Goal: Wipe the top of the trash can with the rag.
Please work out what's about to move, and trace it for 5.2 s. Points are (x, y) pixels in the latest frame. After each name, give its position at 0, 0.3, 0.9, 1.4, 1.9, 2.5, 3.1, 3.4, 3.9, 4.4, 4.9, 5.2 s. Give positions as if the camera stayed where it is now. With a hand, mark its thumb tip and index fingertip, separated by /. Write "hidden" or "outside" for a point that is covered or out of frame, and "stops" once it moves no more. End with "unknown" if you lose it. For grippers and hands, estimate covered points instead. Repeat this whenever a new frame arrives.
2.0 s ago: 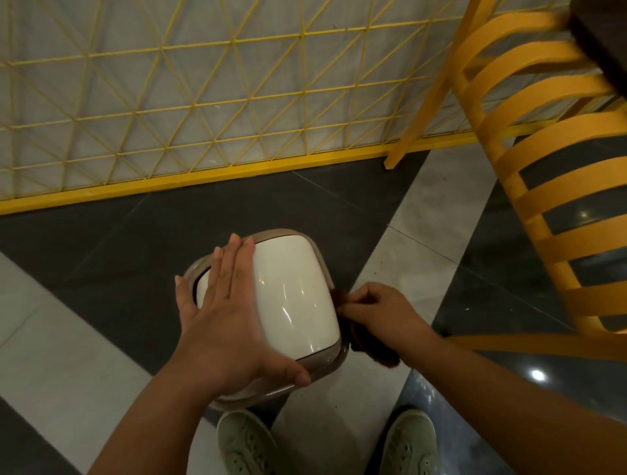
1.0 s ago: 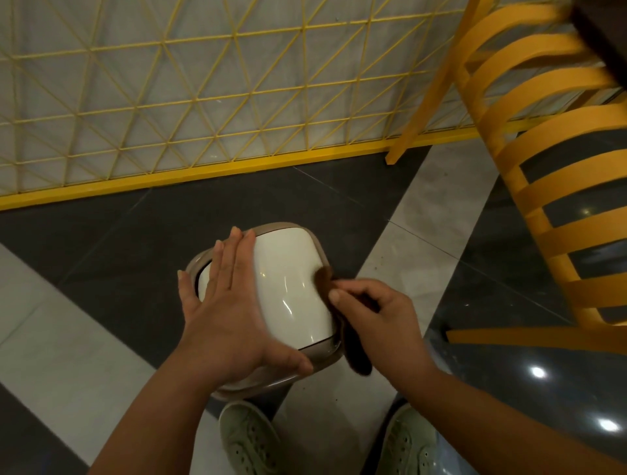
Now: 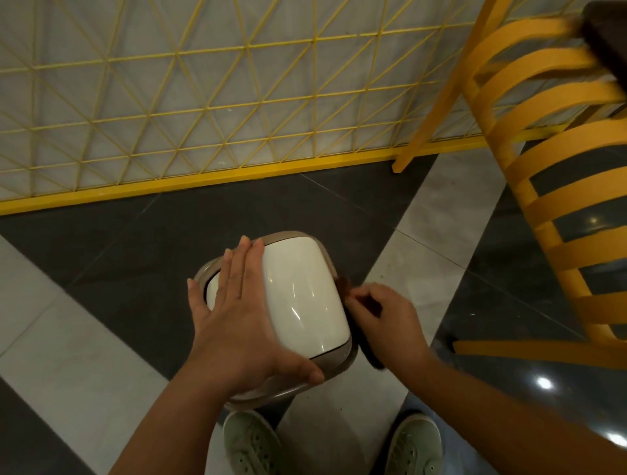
brown trash can with white swing lid: (278, 312) (278, 308) (288, 292) (280, 275) (277, 275) (281, 271) (263, 296) (259, 297) (260, 292) stops
dark brown rag: (361, 325) (378, 366) (370, 333) (353, 241) (301, 239) (247, 261) (365, 335) (342, 321) (331, 315) (323, 281) (331, 269) (334, 319)
left hand: (326, 366)/(252, 229) (343, 342)/(249, 224) (210, 248)/(202, 231) (220, 297)/(199, 263) (221, 254)/(224, 221) (212, 254)/(228, 223) (216, 289)/(191, 249) (234, 278)/(191, 234) (248, 280)/(201, 240) stops
right hand: (346, 301)/(339, 301) (372, 332)/(363, 345) (378, 300)/(367, 308) (349, 214)/(344, 214) (301, 247)/(297, 230) (260, 272)/(255, 259) (364, 302)/(358, 302) (342, 286)/(335, 288) (324, 310)/(319, 303) (320, 275)/(315, 273) (332, 265)/(328, 259) (331, 319)/(325, 312)

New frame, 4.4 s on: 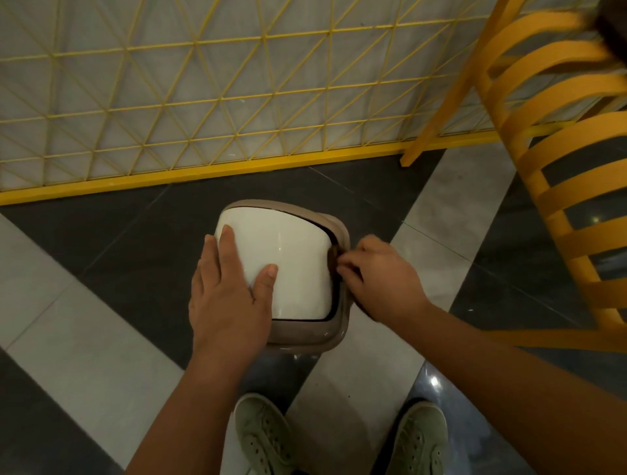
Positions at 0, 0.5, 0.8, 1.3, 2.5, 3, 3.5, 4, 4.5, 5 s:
brown trash can with white swing lid: (279, 274) (280, 272) (281, 272) (279, 272) (279, 271) (271, 265) (265, 273) (271, 275) (277, 274) (270, 276)
dark brown rag: (338, 266) (346, 255) (348, 304) (328, 263) (315, 273) (368, 223) (371, 262) (242, 256) (358, 254) (384, 272)
left hand: (269, 263)/(223, 222) (270, 261)/(222, 222) (271, 262)/(223, 222) (265, 260)/(224, 222) (262, 256)/(222, 219) (260, 246)/(174, 201) (245, 311)/(183, 247) (265, 298)/(202, 222) (264, 298)/(203, 223) (260, 302)/(172, 243)
right hand: (335, 260)/(330, 259) (347, 251)/(342, 246) (347, 302)/(340, 297) (326, 261)/(322, 253) (310, 283)/(306, 277) (361, 199)/(359, 184) (344, 245)/(334, 235) (250, 282)/(232, 261) (337, 231)/(329, 225) (363, 245)/(358, 238)

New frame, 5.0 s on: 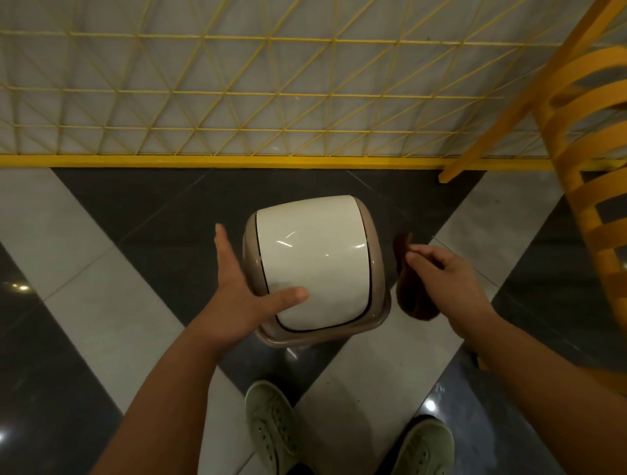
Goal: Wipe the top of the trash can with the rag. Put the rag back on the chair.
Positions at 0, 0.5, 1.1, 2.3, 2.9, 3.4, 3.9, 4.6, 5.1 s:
brown trash can with white swing lid: (315, 268) (327, 259) (337, 253) (332, 243) stops
dark brown rag: (411, 284) (409, 305) (415, 301) (372, 226) (320, 374) (320, 374) (327, 378) (364, 337) (532, 197)
left hand: (306, 291)/(227, 223) (260, 303)/(268, 286) (275, 289)/(279, 275) (399, 281)/(380, 241) (296, 312)/(304, 316) unknown
right hand: (406, 253)/(401, 246) (393, 280)/(392, 271) (404, 272)/(402, 263) (426, 228)/(418, 204) (403, 345)/(408, 325) (372, 360)/(369, 349) (371, 354)/(367, 346) (356, 357)/(377, 328) (441, 274)/(442, 236)

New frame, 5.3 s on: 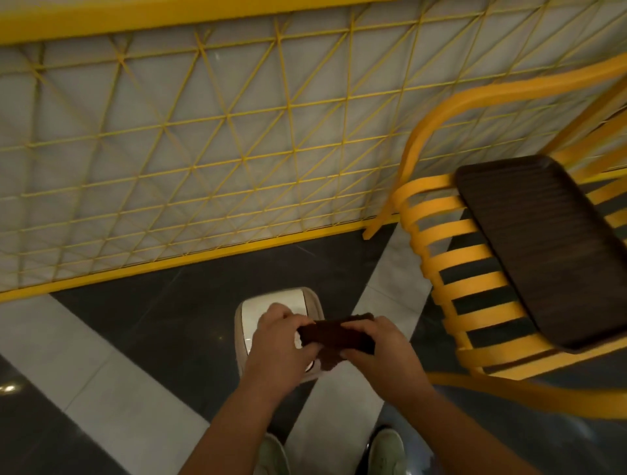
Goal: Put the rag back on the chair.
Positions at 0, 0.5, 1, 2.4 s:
dark brown rag: (336, 338) (433, 288) (538, 258) (530, 235)
left hand: (320, 338)/(321, 319) (414, 277)/(379, 243) (500, 255)/(516, 229) (464, 264)/(472, 230)
right hand: (338, 347)/(337, 319) (447, 266)/(435, 270) (554, 249)/(538, 258) (517, 257)/(525, 236)

